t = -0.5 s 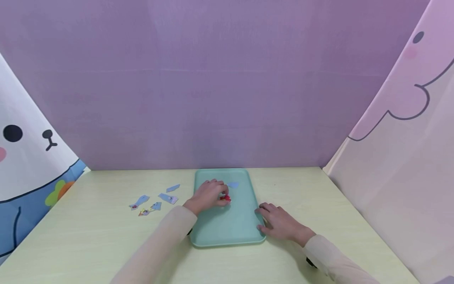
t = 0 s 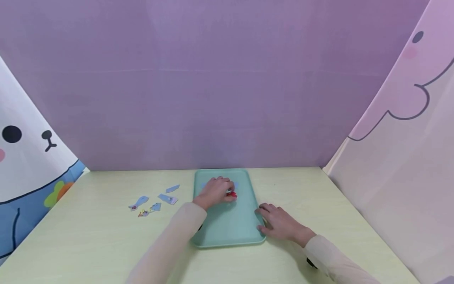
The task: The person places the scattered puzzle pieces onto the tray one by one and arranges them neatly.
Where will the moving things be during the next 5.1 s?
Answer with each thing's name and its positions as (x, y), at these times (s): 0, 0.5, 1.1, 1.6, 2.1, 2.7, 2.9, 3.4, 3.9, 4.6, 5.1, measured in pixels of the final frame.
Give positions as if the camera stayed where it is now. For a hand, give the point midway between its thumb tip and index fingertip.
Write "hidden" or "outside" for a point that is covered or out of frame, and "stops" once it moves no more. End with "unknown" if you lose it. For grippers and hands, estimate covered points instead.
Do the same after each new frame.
left hand: (232, 196) (234, 194) (233, 197) (233, 196) (234, 195) (229, 196) (226, 197) (213, 199) (196, 198) (175, 198) (169, 199)

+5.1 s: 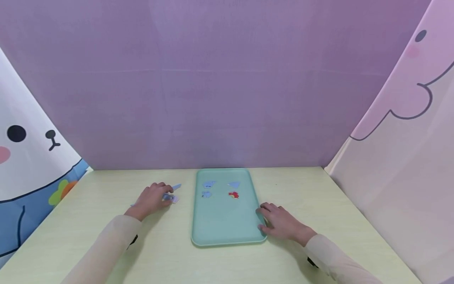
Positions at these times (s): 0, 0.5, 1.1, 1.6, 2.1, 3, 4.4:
blue and lilac puzzle piece: (170, 198) (170, 198) (170, 198) (170, 199) (170, 199) (173, 199) (204, 205)
left hand: (170, 198) (168, 200) (169, 200) (169, 201) (168, 201) (172, 201) (203, 207)

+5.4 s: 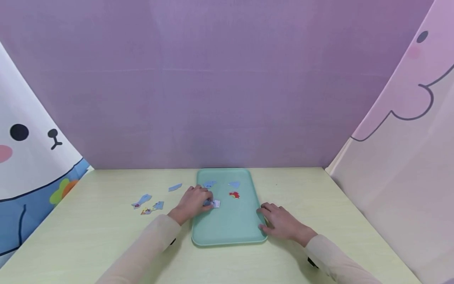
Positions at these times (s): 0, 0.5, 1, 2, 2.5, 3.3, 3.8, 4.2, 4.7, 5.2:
left hand: (211, 205) (210, 206) (207, 205) (181, 205) (165, 208) (153, 209) stops

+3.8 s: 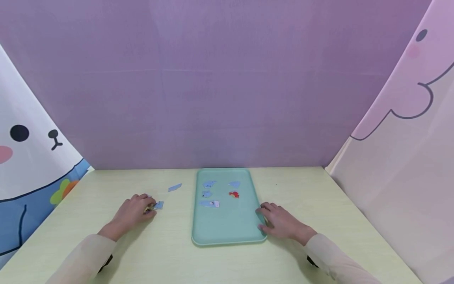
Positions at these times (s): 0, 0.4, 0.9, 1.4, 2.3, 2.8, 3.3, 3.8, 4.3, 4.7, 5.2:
blue and yellow puzzle piece: (154, 207) (154, 206) (156, 207) (156, 207) (173, 205) (190, 206) (208, 206) (223, 204) (235, 201) (238, 200) (240, 200)
left hand: (153, 210) (154, 209) (154, 209) (154, 209) (172, 207) (190, 207) (207, 208) (222, 205) (235, 203) (238, 202) (241, 203)

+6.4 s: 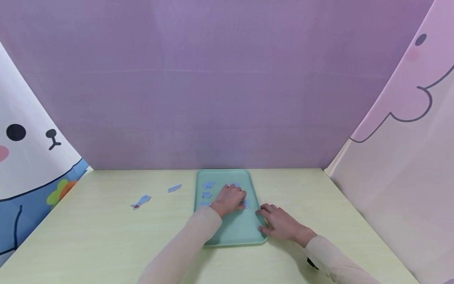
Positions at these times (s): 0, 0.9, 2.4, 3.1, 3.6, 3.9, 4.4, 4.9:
left hand: (242, 204) (233, 202) (185, 194) (175, 189) stops

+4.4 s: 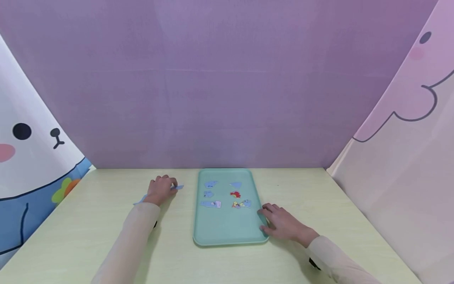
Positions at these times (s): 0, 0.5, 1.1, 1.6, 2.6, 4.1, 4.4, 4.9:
narrow plain blue puzzle piece: (178, 188) (178, 187) (178, 187) (184, 190) (198, 204) (209, 216) stops
left hand: (175, 189) (174, 189) (175, 188) (181, 190) (195, 205) (207, 218) (207, 217) (201, 214)

